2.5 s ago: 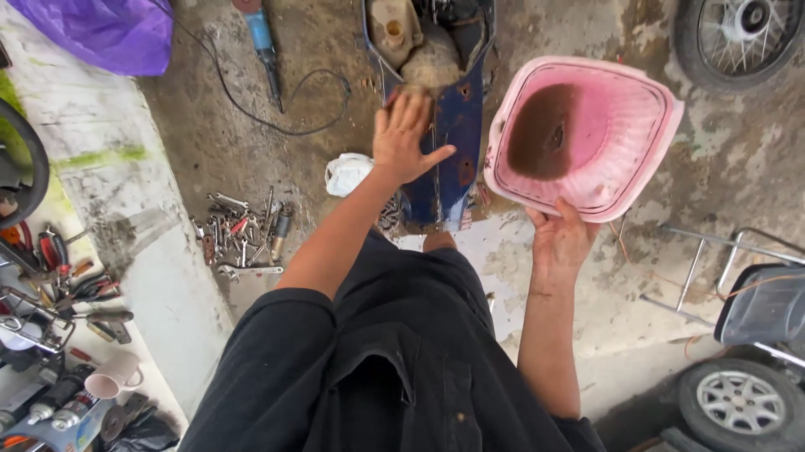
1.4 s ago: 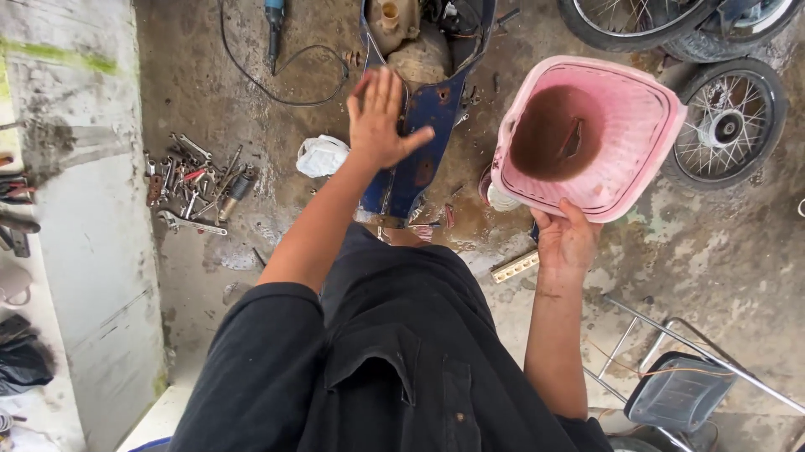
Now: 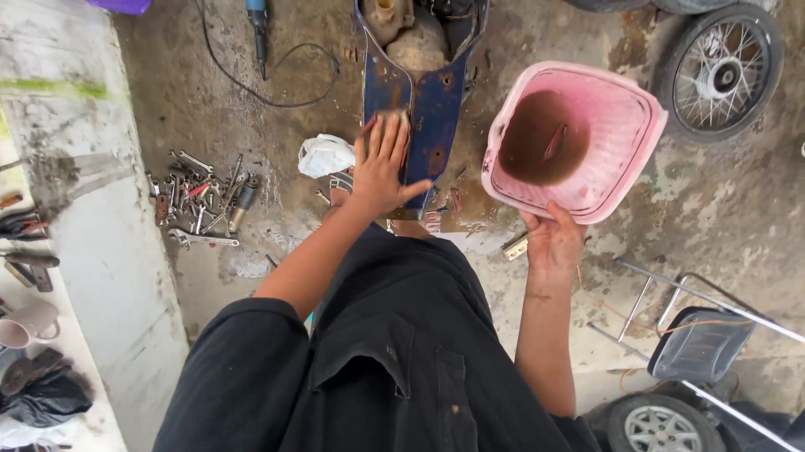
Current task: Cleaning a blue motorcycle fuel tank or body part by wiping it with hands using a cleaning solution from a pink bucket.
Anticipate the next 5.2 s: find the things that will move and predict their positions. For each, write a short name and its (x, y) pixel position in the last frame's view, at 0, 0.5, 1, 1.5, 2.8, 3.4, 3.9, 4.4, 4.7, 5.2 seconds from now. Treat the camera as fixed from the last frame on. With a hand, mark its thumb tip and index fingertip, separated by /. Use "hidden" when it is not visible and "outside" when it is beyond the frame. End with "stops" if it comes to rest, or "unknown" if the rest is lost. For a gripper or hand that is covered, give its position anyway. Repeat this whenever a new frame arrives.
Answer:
pink plastic bucket: (572, 141) (555, 110) (500, 87) (496, 84) (494, 81) (484, 86) (477, 88) (489, 87) (473, 91) (451, 102)
reddish sanding pad: (384, 127) (386, 151) (377, 137) (373, 91) (366, 104) (366, 100) (367, 116) (376, 139) (372, 141) (362, 142)
left hand: (436, 188)/(406, 123) (439, 212)/(406, 146) (446, 193)/(401, 125) (430, 133)/(395, 77) (405, 126)/(388, 90) (417, 129)/(387, 86) (413, 143)/(387, 103) (416, 166)/(397, 128) (416, 164)/(393, 129) (406, 154)/(384, 126)
right hand: (548, 207)/(569, 184) (545, 178)/(572, 146) (513, 153)/(543, 123) (492, 157)/(532, 117) (498, 149)/(528, 114) (490, 156)/(526, 124) (481, 160)/(523, 135) (497, 156)/(552, 137) (483, 158)/(538, 137) (470, 163)/(527, 139)

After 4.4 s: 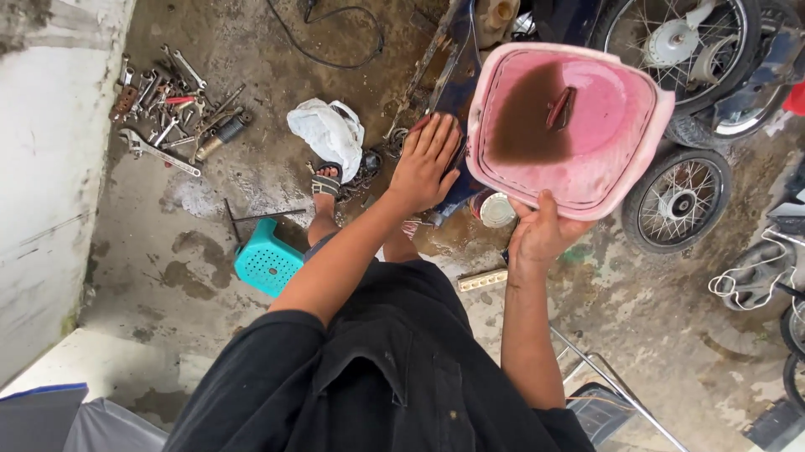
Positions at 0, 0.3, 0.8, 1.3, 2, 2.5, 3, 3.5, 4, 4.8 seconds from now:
pink plastic bucket: (567, 128) (561, 125) (539, 126) (549, 120) (608, 121) (588, 128) (591, 128) (589, 126) (608, 121) (597, 149)
reddish sanding pad: (433, 129) (429, 130) (422, 126) (428, 98) (435, 101) (443, 75) (447, 71) (441, 91) (446, 124) (457, 107)
left hand: (459, 171)/(459, 128) (460, 169)/(457, 127) (458, 156)/(453, 120) (467, 136)/(463, 95) (462, 135)/(458, 97) (470, 109)/(469, 70) (471, 99)/(458, 57) (476, 129)/(469, 86) (491, 175)/(472, 118) (494, 160)/(478, 105)
right hand: (547, 194)/(604, 196) (541, 190)/(600, 191) (529, 190)/(593, 189) (537, 188)/(598, 183) (574, 187)/(632, 184) (562, 193)/(611, 181) (572, 193)/(618, 177) (568, 194)/(608, 175) (576, 190)/(632, 170) (576, 210)/(628, 189)

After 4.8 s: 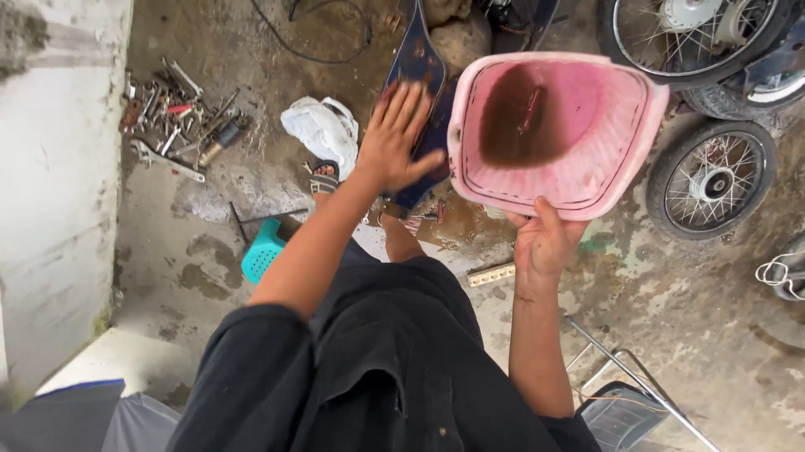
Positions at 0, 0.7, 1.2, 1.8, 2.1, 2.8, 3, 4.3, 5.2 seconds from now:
pink plastic bucket: (553, 133) (552, 147) (549, 159) (552, 161) (543, 159) (559, 160) (560, 165) (557, 169) (568, 166)
reddish sanding pad: (402, 98) (406, 88) (405, 111) (404, 66) (406, 56) (395, 118) (401, 96) (405, 66) (404, 77)
left hand: (445, 152)/(428, 94) (454, 151)/(432, 85) (441, 170)/(429, 109) (451, 115)/(430, 60) (450, 100)/(432, 48) (443, 191)/(423, 116) (449, 163)/(425, 90) (440, 126)/(434, 69) (446, 136)/(434, 79)
right hand: (533, 202)/(593, 177) (529, 212)/(587, 187) (530, 218)/(584, 198) (530, 221)/(583, 201) (527, 219)/(575, 200) (536, 224)/(575, 206) (530, 227)/(579, 206) (533, 227)/(579, 208) (543, 226)/(585, 204)

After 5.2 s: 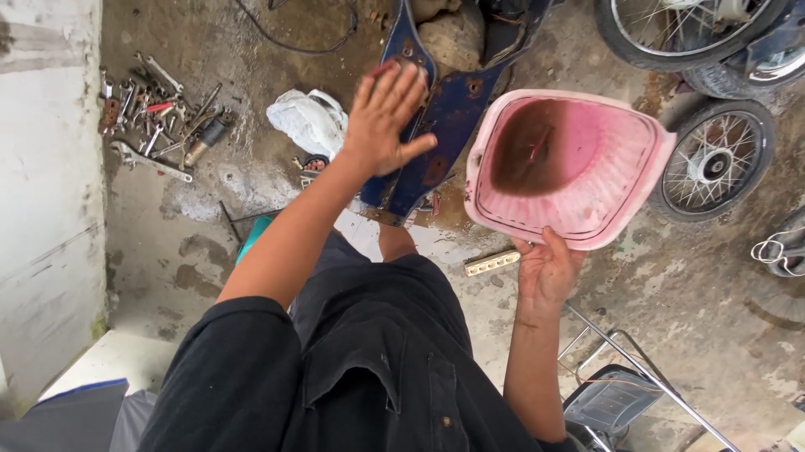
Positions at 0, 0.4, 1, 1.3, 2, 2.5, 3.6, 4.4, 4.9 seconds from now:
pink plastic bucket: (567, 167) (556, 175) (546, 154) (553, 136) (544, 139) (548, 145) (536, 155) (534, 159) (522, 139)
reddish sanding pad: (391, 77) (391, 69) (370, 157) (363, 178) (369, 148) (372, 159) (380, 133) (381, 143) (377, 145)
left hand: (438, 140)/(423, 76) (438, 130)/(423, 66) (423, 222)/(399, 151) (417, 245)/(392, 174) (426, 219)/(401, 146) (419, 236)/(402, 159) (437, 200)/(408, 132) (435, 210)/(409, 143) (429, 215)/(406, 149)
right hand: (541, 231)/(585, 206) (535, 237)/(580, 209) (533, 224)/(565, 197) (540, 216)/(574, 189) (527, 216)/(577, 194) (530, 219)/(577, 204) (507, 232)/(575, 204) (523, 225)/(566, 209) (518, 209)/(571, 198)

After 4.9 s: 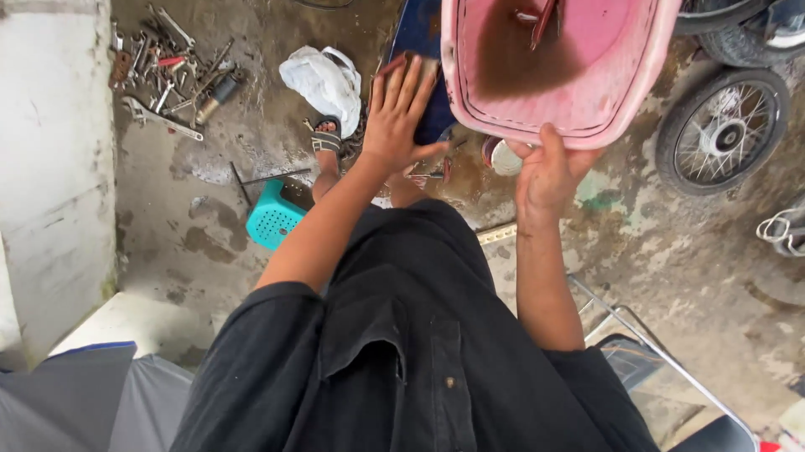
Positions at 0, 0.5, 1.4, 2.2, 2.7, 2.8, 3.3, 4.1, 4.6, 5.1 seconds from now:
pink plastic bucket: (557, 50) (533, 54) (566, 49) (638, 47) (641, 32) (632, 34) (640, 47) (676, 81) (645, 66) (641, 61)
reddish sanding pad: (405, 69) (390, 112) (405, 73) (401, 79) (391, 113) (392, 107) (417, 49) (423, 15) (411, 3) (412, 40)
left hand: (454, 147)/(434, 72) (433, 185)/(417, 112) (457, 145)/(435, 73) (451, 152)/(431, 79) (433, 181)/(416, 116) (440, 177)/(420, 106) (466, 121)/(445, 48) (467, 105)/(454, 21) (473, 84)/(440, 2) (468, 127)/(439, 39)
right hand: (549, 128)/(604, 113) (530, 132)/(593, 117) (541, 129)/(596, 107) (585, 129)/(645, 109) (585, 126)/(649, 99) (591, 120)/(634, 100) (586, 140)/(638, 115) (617, 164)/(647, 158) (597, 153)/(652, 141) (592, 152)/(649, 170)

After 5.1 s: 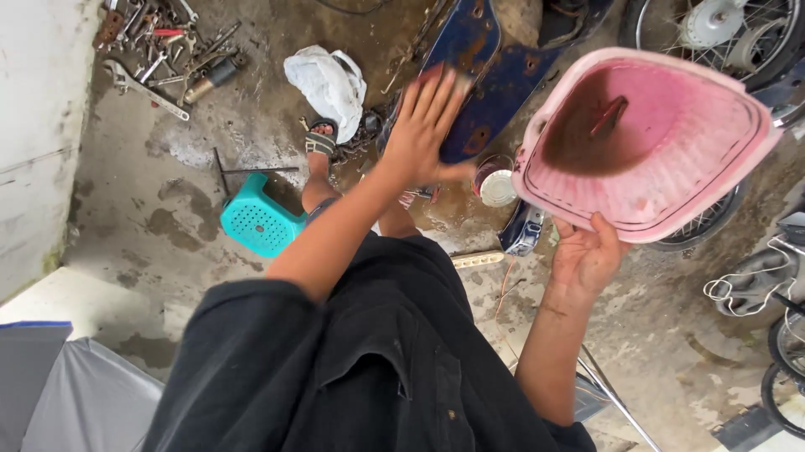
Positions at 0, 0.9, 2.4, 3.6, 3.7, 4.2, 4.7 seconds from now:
pink plastic bucket: (643, 142) (640, 116) (601, 118) (555, 104) (554, 112) (578, 105) (643, 113)
reddish sanding pad: (436, 83) (402, 153) (388, 122) (393, 115) (394, 133) (387, 118) (413, 163)
left hand: (477, 175)/(462, 87) (452, 226)/(428, 151) (467, 181)/(401, 109) (469, 185)/(409, 110) (465, 211)/(411, 127) (464, 177)/(398, 103) (446, 226)/(439, 161)
right hand: (589, 218)/(635, 239) (598, 202)/(631, 178) (573, 196)/(627, 169) (537, 179)/(610, 170) (537, 183)/(604, 172) (539, 191)/(620, 168) (587, 198)/(648, 189)

